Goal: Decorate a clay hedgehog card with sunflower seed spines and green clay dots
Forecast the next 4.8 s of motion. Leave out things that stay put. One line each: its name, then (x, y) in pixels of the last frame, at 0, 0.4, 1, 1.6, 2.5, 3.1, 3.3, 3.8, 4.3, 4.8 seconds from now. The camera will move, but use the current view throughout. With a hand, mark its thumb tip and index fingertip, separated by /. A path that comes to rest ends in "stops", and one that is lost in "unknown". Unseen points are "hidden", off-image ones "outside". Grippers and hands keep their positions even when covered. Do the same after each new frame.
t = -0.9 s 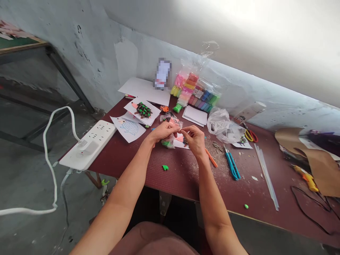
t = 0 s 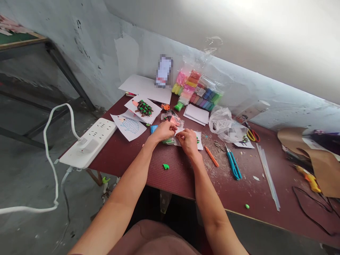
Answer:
left hand: (172, 133)/(177, 132) (172, 134)/(177, 133) (172, 133)/(176, 134) (175, 131)/(178, 131) (168, 122)/(170, 122) (165, 126)/(169, 125) (168, 124)/(170, 123) (146, 98)/(153, 106) (172, 119)/(177, 120) (169, 126)/(174, 123)
right hand: (177, 135)/(174, 136) (176, 136)/(174, 137) (179, 137)/(173, 136) (185, 134)/(181, 130) (164, 143)/(167, 143) (169, 138)/(168, 142) (166, 141)/(165, 144) (178, 133)/(176, 136) (185, 128)/(182, 128) (176, 116)/(174, 116)

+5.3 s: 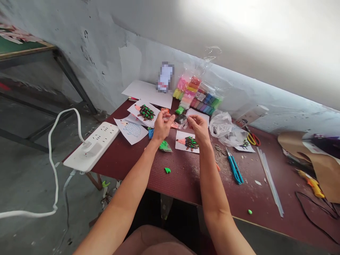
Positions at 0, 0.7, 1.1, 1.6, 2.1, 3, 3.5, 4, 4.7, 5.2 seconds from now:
small plastic bag of black clay: (181, 120) (178, 128) (178, 127) (176, 127) (176, 128) (176, 127) (176, 127) (175, 131) (174, 129) (171, 135)
left hand: (173, 116)/(171, 111) (176, 125)/(177, 123) (176, 125)/(176, 121) (176, 124)/(174, 123) (175, 125)/(176, 123) (184, 129)/(177, 131) (179, 127)/(179, 123) (181, 127)/(179, 131) (175, 126)/(178, 123) (185, 124)/(177, 136)
right hand: (186, 116)/(187, 118) (183, 125)/(183, 131) (179, 132)/(181, 132) (179, 131)/(180, 134) (179, 127)/(180, 133) (181, 128)/(185, 131) (181, 127)/(179, 127) (179, 129)/(178, 128) (182, 126)/(181, 128) (181, 126)/(180, 127)

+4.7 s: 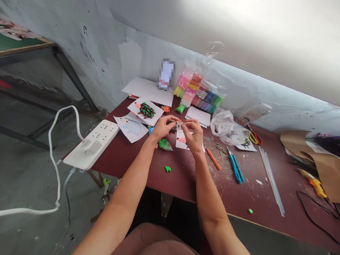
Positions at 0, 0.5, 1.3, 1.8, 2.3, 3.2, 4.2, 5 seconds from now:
small plastic bag of black clay: (174, 127) (172, 133) (172, 133) (172, 133) (172, 133) stops
left hand: (176, 124)/(179, 122) (186, 122)/(177, 134) (185, 124)/(178, 132) (185, 124)/(179, 131) (186, 124)/(178, 131) (182, 125)/(182, 127) (186, 128)/(180, 132) (185, 128)/(181, 130)
right hand: (183, 124)/(182, 127) (182, 124)/(181, 125) (179, 128)/(179, 127) (178, 126)/(178, 128) (179, 127)/(178, 127) (188, 124)/(189, 129) (189, 127)/(188, 135) (189, 132)/(188, 130)

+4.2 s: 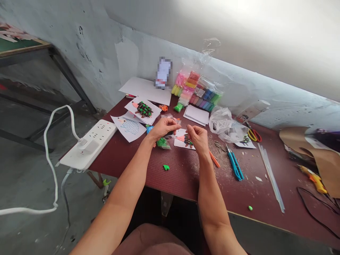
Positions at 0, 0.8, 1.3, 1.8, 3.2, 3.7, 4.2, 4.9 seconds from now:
left hand: (184, 126)/(178, 130) (183, 126)/(178, 128) (180, 127)/(179, 129) (176, 130)/(178, 130) stops
right hand: (186, 125)/(186, 133) (187, 130)/(187, 128) (186, 135)/(183, 134) (186, 134)/(183, 135) (186, 136)/(183, 136) stops

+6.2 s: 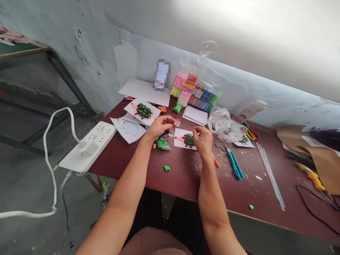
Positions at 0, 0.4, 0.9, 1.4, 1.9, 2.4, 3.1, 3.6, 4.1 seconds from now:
left hand: (173, 126)/(175, 123) (175, 122)/(174, 125) (173, 125)/(174, 125) (177, 124)/(173, 127) (172, 133)/(172, 135) (169, 132)/(173, 131) (169, 132)/(172, 129) (169, 132)/(173, 132) (169, 132)/(173, 132)
right hand: (194, 130)/(191, 130) (192, 130)/(189, 132) (198, 130)/(195, 130) (203, 137)/(201, 137) (202, 138)/(200, 136) (202, 133)/(199, 133) (200, 135)/(196, 132) stops

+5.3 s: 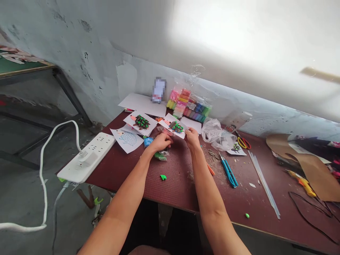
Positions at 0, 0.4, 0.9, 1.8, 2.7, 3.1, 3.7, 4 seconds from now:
white hedgehog card with seeds and green clay dots: (175, 127) (163, 114) (156, 115) stops
small plastic bag of black clay: (165, 149) hidden hidden (168, 143) (167, 135) (170, 137) stops
left hand: (170, 142)/(173, 145) (171, 143)/(175, 145) (171, 143)/(174, 147) (172, 132)/(174, 133) (165, 135)/(168, 128) (169, 138)/(173, 131) (169, 136)/(173, 128) (172, 139)/(175, 130)
right hand: (183, 131)/(185, 128) (170, 120)/(173, 116) (166, 117)/(163, 116) (169, 138)/(170, 138) (170, 144)/(172, 143) (176, 138)/(175, 139) stops

